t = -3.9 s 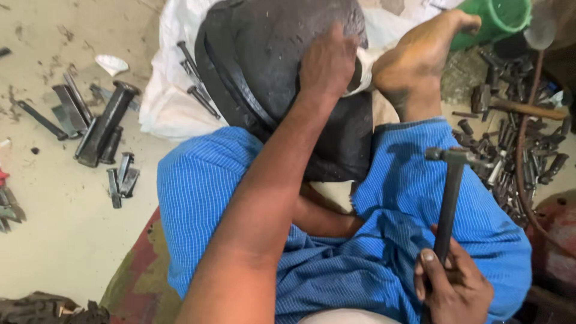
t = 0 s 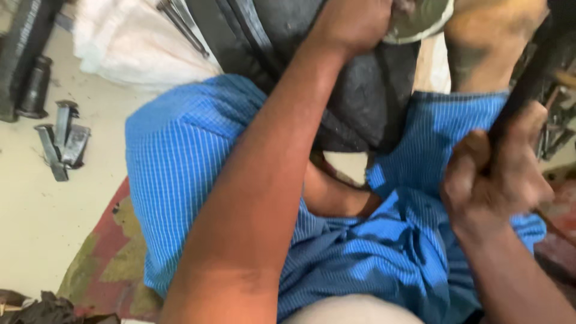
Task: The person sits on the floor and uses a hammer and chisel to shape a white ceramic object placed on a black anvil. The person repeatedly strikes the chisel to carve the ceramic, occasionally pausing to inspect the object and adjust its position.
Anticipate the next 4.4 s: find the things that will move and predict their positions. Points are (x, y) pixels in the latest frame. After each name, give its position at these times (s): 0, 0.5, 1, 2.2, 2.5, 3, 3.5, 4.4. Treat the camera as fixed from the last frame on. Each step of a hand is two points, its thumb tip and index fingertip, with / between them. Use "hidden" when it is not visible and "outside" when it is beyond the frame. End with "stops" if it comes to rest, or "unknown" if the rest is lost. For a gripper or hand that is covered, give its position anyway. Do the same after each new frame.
small black-handled hammer: (527, 86) (530, 76) (523, 78) (444, 55) (449, 56) (447, 57) (445, 53) (506, 80)
right hand: (457, 128)/(487, 88) (461, 132)/(488, 89) (476, 137)/(510, 101) (469, 136)/(487, 95) (460, 123)/(473, 87) (463, 127)/(484, 92) (466, 129)/(484, 89) (474, 122)/(488, 92)

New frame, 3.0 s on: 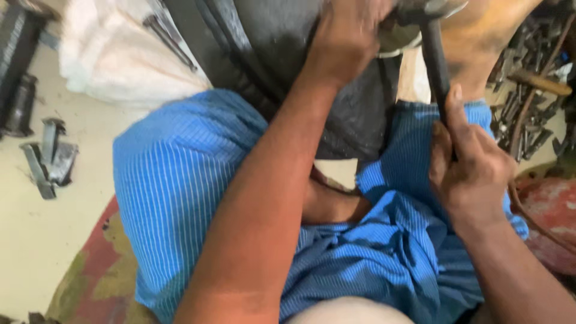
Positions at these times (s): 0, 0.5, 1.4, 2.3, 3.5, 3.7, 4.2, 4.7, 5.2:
small black-handled hammer: (437, 72) (435, 68) (491, 95) (547, 158) (499, 103) (444, 86) (452, 87) (448, 96) (478, 99)
slim steel chisel: hidden hidden (406, 32) hidden (397, 30) (396, 32) (392, 35) (390, 44) (403, 36)
right hand: (452, 138)/(472, 105) (456, 140)/(473, 103) (462, 133)/(475, 105) (504, 157)/(569, 125) (438, 139)/(457, 110) (439, 140)/(463, 105) (440, 142)/(464, 110) (431, 138)/(446, 106) (455, 145)/(478, 114)

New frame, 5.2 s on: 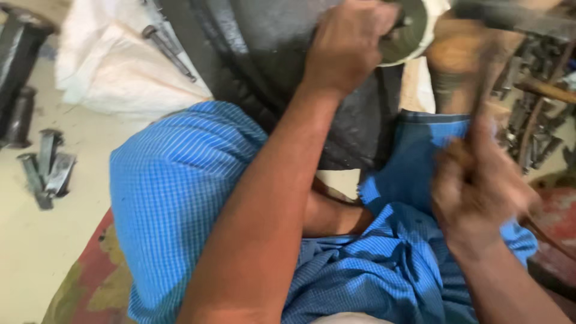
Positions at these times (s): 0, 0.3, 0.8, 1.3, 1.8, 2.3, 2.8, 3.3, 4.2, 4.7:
small black-handled hammer: (481, 90) (515, 82) (491, 86) (478, 89) (458, 75) (451, 70) (426, 55) (440, 83) (377, 163) (363, 164)
white hollow ornamental vessel: (409, 30) (409, 30) (409, 30) (409, 30) (409, 30) (409, 30) (409, 30) (409, 30) (409, 30) (525, 73)
slim steel chisel: (400, 25) (404, 13) (400, 9) (400, 8) (402, 8) (404, 4) (395, 13) (386, 22) (257, 17) (191, 45)
left hand: (372, 13)/(376, 5) (380, 11)/(381, 1) (377, 9)/(385, 4) (371, 14)/(378, 6) (371, 19)/(381, 10) (373, 25)/(385, 11) (370, 18)/(380, 2) (369, 24)/(383, 11) (250, 15)/outside (398, 106)/(487, 19)
right hand: (458, 139)/(481, 106) (445, 126)/(469, 81) (445, 127)/(467, 93) (443, 138)/(474, 105) (457, 136)/(480, 103) (433, 136)/(446, 100) (439, 141)/(455, 108) (434, 134)/(451, 97) (382, 201)/(383, 173) (382, 215)/(386, 182)

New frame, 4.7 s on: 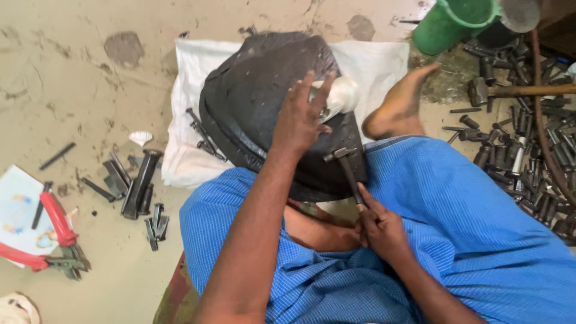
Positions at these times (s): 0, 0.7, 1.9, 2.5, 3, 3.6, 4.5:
small black-handled hammer: (351, 180) (341, 190) (340, 181) stops
white hollow ornamental vessel: (335, 97) (319, 101) (415, 302) (411, 291) (384, 274) (328, 239) (306, 96)
left hand: (329, 132)/(332, 78) (333, 132)/(306, 103) outside/(432, 263) outside/(407, 249) outside/(392, 252) (307, 250)/(306, 204) (307, 124)/(291, 71)
right hand: (360, 209)/(359, 185) (356, 219)/(357, 192) (450, 315)/(451, 255) (449, 295)/(447, 245) (411, 274)/(401, 223) (365, 244)/(357, 194) (320, 111)/(309, 79)

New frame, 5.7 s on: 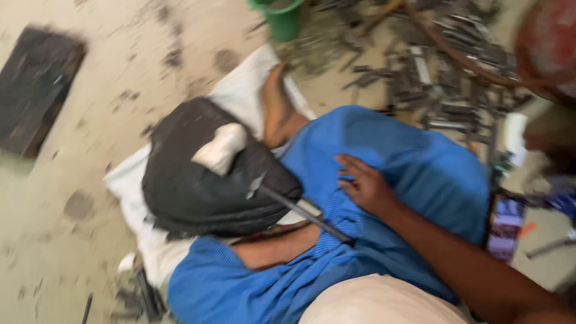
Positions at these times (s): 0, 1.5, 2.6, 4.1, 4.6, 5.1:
small black-handled hammer: (295, 209) (269, 179) (247, 211) (138, 186) (135, 173) (141, 176)
round-headed steel punch: (166, 213) (166, 213) (167, 210) (202, 144) (191, 142) (196, 145)
left hand: (269, 165)/(251, 123) (130, 299)/(124, 296) (177, 206)/(162, 200) (208, 143)/(196, 138) (200, 138)/(179, 135) (205, 136)/(169, 135)
right hand: (343, 182)/(338, 155) (332, 194)/(323, 170) (313, 211)/(307, 185) (257, 155)/(252, 132) (231, 145)/(213, 122) (231, 151)/(209, 139)

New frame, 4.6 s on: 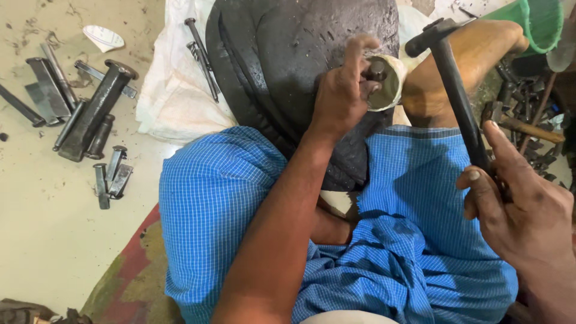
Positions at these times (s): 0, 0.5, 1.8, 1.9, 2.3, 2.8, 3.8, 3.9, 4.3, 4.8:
small black-handled hammer: (461, 108) (448, 111) (513, 130) (410, 124) (444, 136) (417, 129) (406, 124) (445, 129) (411, 123) (498, 143)
round-headed steel punch: (374, 72) (373, 83) (374, 80) (372, 84) (375, 93) hidden hidden (378, 85) (379, 82) (380, 78)
left hand: (383, 79)/(379, 46) (378, 79)/(380, 32) (368, 79)/(377, 37) (369, 79)/(377, 38) (372, 77)/(378, 32) (367, 83)/(378, 36) (368, 85)/(374, 50) (368, 85)/(369, 45) (366, 80)/(380, 39) (368, 78)/(380, 47)
right hand: (472, 173)/(493, 127) (460, 177)/(471, 140) (447, 191)/(460, 150) (435, 189)/(436, 148) (433, 181)/(437, 149) (438, 188)/(437, 162) (432, 187)/(430, 156) (448, 182)/(453, 153) (430, 182)/(429, 149) (424, 188)/(428, 157)

